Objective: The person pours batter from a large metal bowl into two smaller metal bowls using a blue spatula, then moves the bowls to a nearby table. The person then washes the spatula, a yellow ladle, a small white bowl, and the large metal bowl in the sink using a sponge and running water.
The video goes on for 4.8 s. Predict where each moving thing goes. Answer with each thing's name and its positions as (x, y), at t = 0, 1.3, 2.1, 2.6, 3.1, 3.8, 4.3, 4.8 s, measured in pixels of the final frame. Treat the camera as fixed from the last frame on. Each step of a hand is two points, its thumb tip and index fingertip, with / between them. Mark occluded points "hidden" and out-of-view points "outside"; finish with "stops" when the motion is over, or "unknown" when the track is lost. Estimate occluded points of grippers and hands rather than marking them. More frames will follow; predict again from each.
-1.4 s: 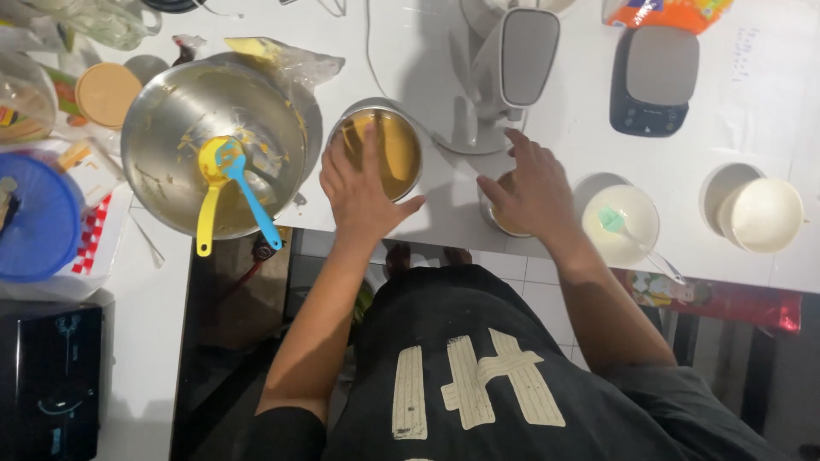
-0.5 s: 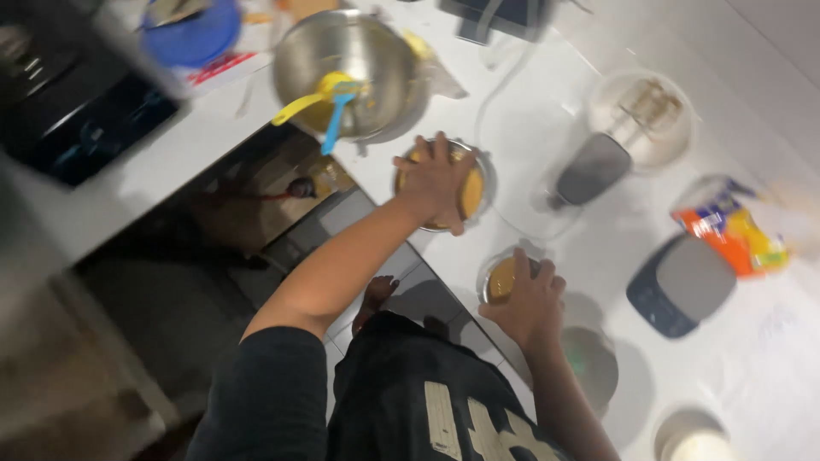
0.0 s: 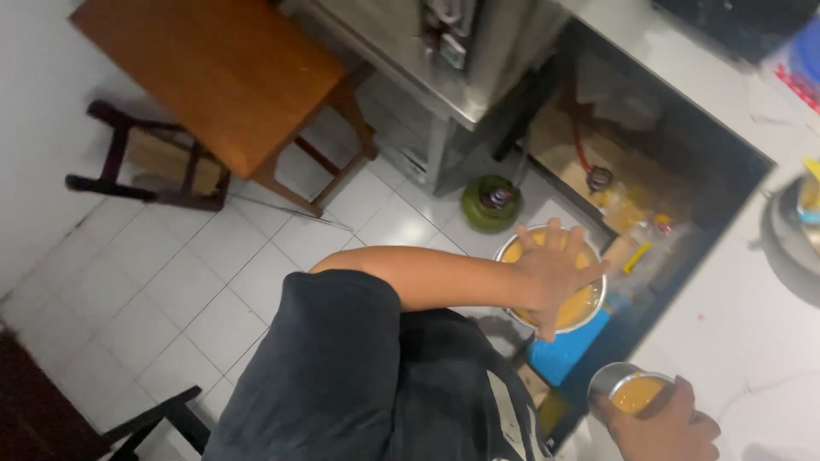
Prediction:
larger round metal tin of batter: (552, 278) (81, 50) (185, 49) hidden hidden hidden hidden hidden
smaller round metal tin of batter: (633, 396) (225, 81) (244, 88) hidden hidden hidden hidden hidden
blue spatula: (806, 206) (806, 206) (806, 206) (806, 206) (806, 206) (815, 218) outside outside
left hand: (541, 344)/(608, 267) (113, 84)/(100, 20) (210, 81)/(213, 23) (305, 115)/(308, 86) (516, 186)/(537, 171) (805, 219)/(777, 223) outside outside
right hand: (598, 397)/(680, 387) (196, 95)/(231, 57) (222, 328)/(242, 355) (309, 376)/(317, 389) (462, 313)/(472, 317) (753, 285)/(779, 288) outside outside

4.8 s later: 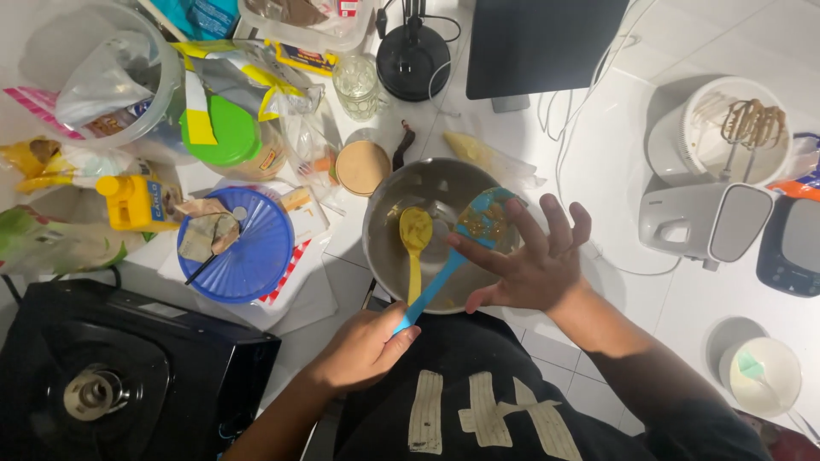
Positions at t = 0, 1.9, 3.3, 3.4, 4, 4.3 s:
large steel mixing bowl: (439, 236) (433, 228) outside outside outside outside
blue spatula: (456, 257) (425, 247) outside outside outside outside
yellow plastic ladle: (415, 248) (412, 249) outside outside outside outside
left hand: (414, 333)/(410, 324) (392, 265)/(356, 237) unknown
right hand: (463, 314)/(454, 239) outside outside outside outside outside

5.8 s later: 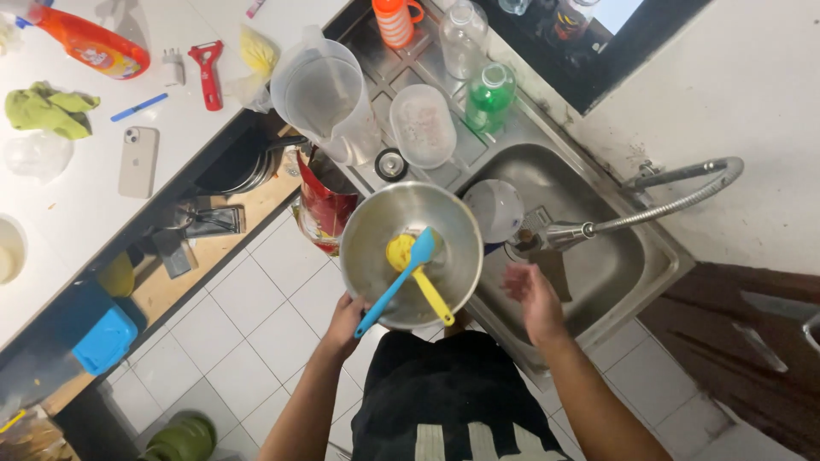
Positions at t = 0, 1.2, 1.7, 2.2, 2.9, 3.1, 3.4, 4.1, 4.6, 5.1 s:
large steel mixing bowl: (411, 255) (416, 211) (431, 164) (427, 161) stops
blue spatula: (400, 278) (406, 240) (422, 193) (423, 192) (419, 208) (436, 288) (496, 271) (500, 252) (505, 261) (503, 248)
yellow plastic ladle: (415, 271) (423, 228) (435, 186) stops
left hand: (368, 306)/(372, 292) (386, 272)/(385, 254) (404, 216)/(397, 212) (413, 215)/(407, 231) (383, 249)/(387, 265) (395, 330)/(392, 346) (466, 307)/(462, 318) (486, 287)/(475, 301) (487, 296)/(473, 310) (486, 286)/(474, 301)
right hand: (537, 267)/(511, 268) (511, 239)/(489, 222) (573, 349)/(546, 310) (632, 348)/(593, 311) (675, 209)/(685, 202) (665, 191)/(648, 194) (608, 227)/(609, 223) (503, 229)/(511, 232) (511, 220)/(510, 219) (524, 222)/(521, 225)

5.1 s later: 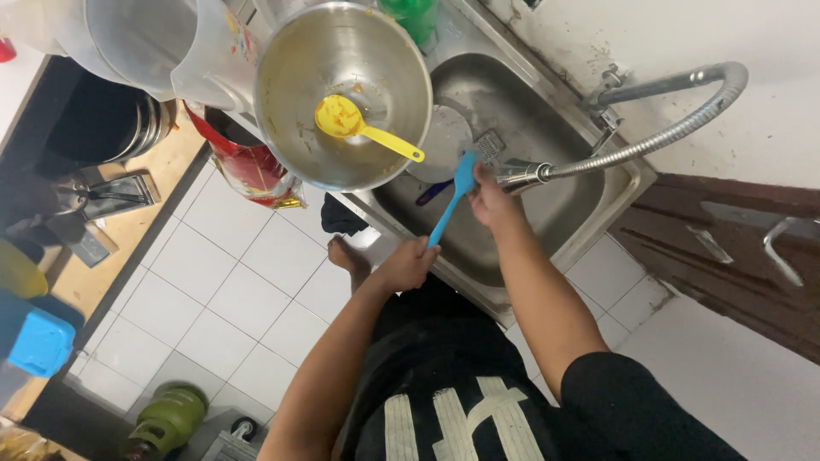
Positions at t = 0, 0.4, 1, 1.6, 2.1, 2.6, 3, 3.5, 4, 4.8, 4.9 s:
blue spatula: (454, 200) (453, 196) (462, 209) (455, 198) (466, 207) (446, 209) (470, 168) (483, 188) (483, 206) (475, 186) (477, 189)
left hand: (438, 246)/(428, 264) (438, 245)/(433, 263) (448, 254)/(436, 268) (440, 248)/(427, 258) (436, 236)/(428, 246) (434, 212)/(436, 205) (481, 176)/(481, 171) (470, 155)/(485, 166) (460, 140)/(479, 146) (475, 162)/(482, 168) (476, 169)/(483, 168)
right hand: (476, 157)/(473, 159) (467, 158)/(469, 160) (490, 146)/(481, 149) (499, 130)/(489, 123) (489, 175)/(490, 174) (462, 211)/(463, 195) (480, 186)/(476, 195) (485, 175)/(468, 199) (484, 208)/(479, 223) (477, 182)/(473, 173) (475, 176)/(469, 180)

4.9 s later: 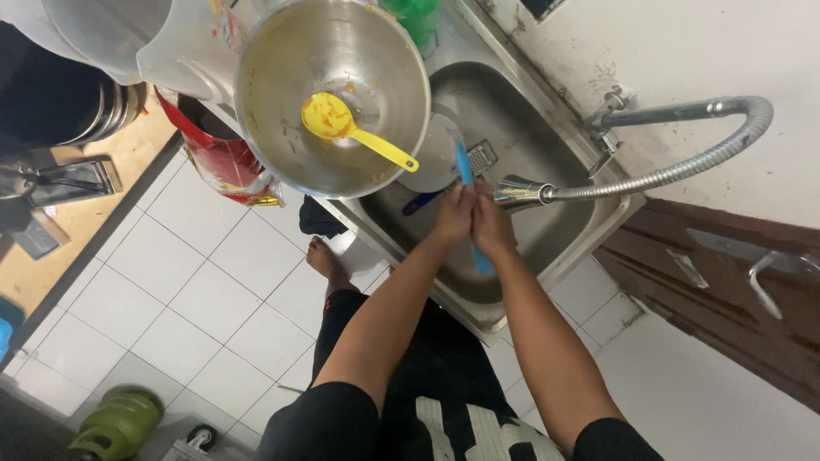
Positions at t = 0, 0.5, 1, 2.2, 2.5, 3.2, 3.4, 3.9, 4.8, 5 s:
blue spatula: (471, 202) (463, 198) (462, 207) (491, 200) (517, 170) (514, 181) stops
yellow plastic ladle: (354, 131) (354, 131) (354, 131) (354, 131) (354, 131) (375, 147) (454, 222) (473, 198) (482, 200) (478, 209)
left hand: (471, 181)/(476, 180) (472, 214)/(462, 213) (435, 208)/(428, 203) (432, 180)/(434, 177) (433, 198)/(426, 184) (358, 179)/(349, 171) (373, 186)/(372, 189) (476, 206)/(479, 212) (500, 206)/(496, 211) (467, 184)/(461, 184)
right hand: (471, 189)/(464, 192) (490, 108)/(472, 139) (510, 185)/(510, 188) (501, 217)/(496, 222) (506, 204)/(520, 201) (399, 190)/(399, 163) (463, 255)/(467, 251) (478, 211)/(467, 214) (492, 219)/(481, 223) (488, 231)/(476, 235)

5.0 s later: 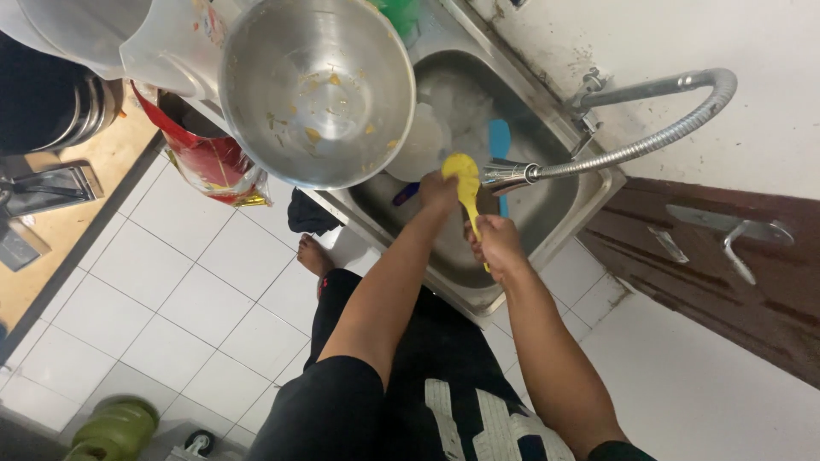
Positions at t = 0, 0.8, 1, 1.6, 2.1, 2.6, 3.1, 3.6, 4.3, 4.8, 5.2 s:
yellow plastic ladle: (468, 197) (465, 202) (464, 196) (468, 198) (466, 188) (467, 181) (465, 167) (474, 178) (464, 195) (416, 197) (399, 202)
brown dish sponge: (487, 205) (487, 205) (487, 205) (487, 205) hidden hidden hidden hidden hidden (477, 202) (467, 193)
left hand: (455, 174)/(450, 174) (460, 165)/(453, 161) (451, 159)/(450, 159) (465, 164)/(455, 159) (450, 144)/(471, 173) (446, 151)/(452, 154) (467, 176)/(466, 176) (474, 160)/(481, 188) (446, 167)/(451, 191) (421, 205)/(414, 202) (403, 212)/(401, 206)
right hand: (479, 218)/(467, 222) (478, 226)/(465, 233) (478, 220)/(465, 226) (484, 222)/(473, 237) (476, 207)/(469, 213) (472, 194)/(464, 209) (468, 163)/(465, 167) (467, 196)/(456, 208) (474, 194)/(456, 225) (458, 219)/(478, 200) (453, 187)/(456, 191)

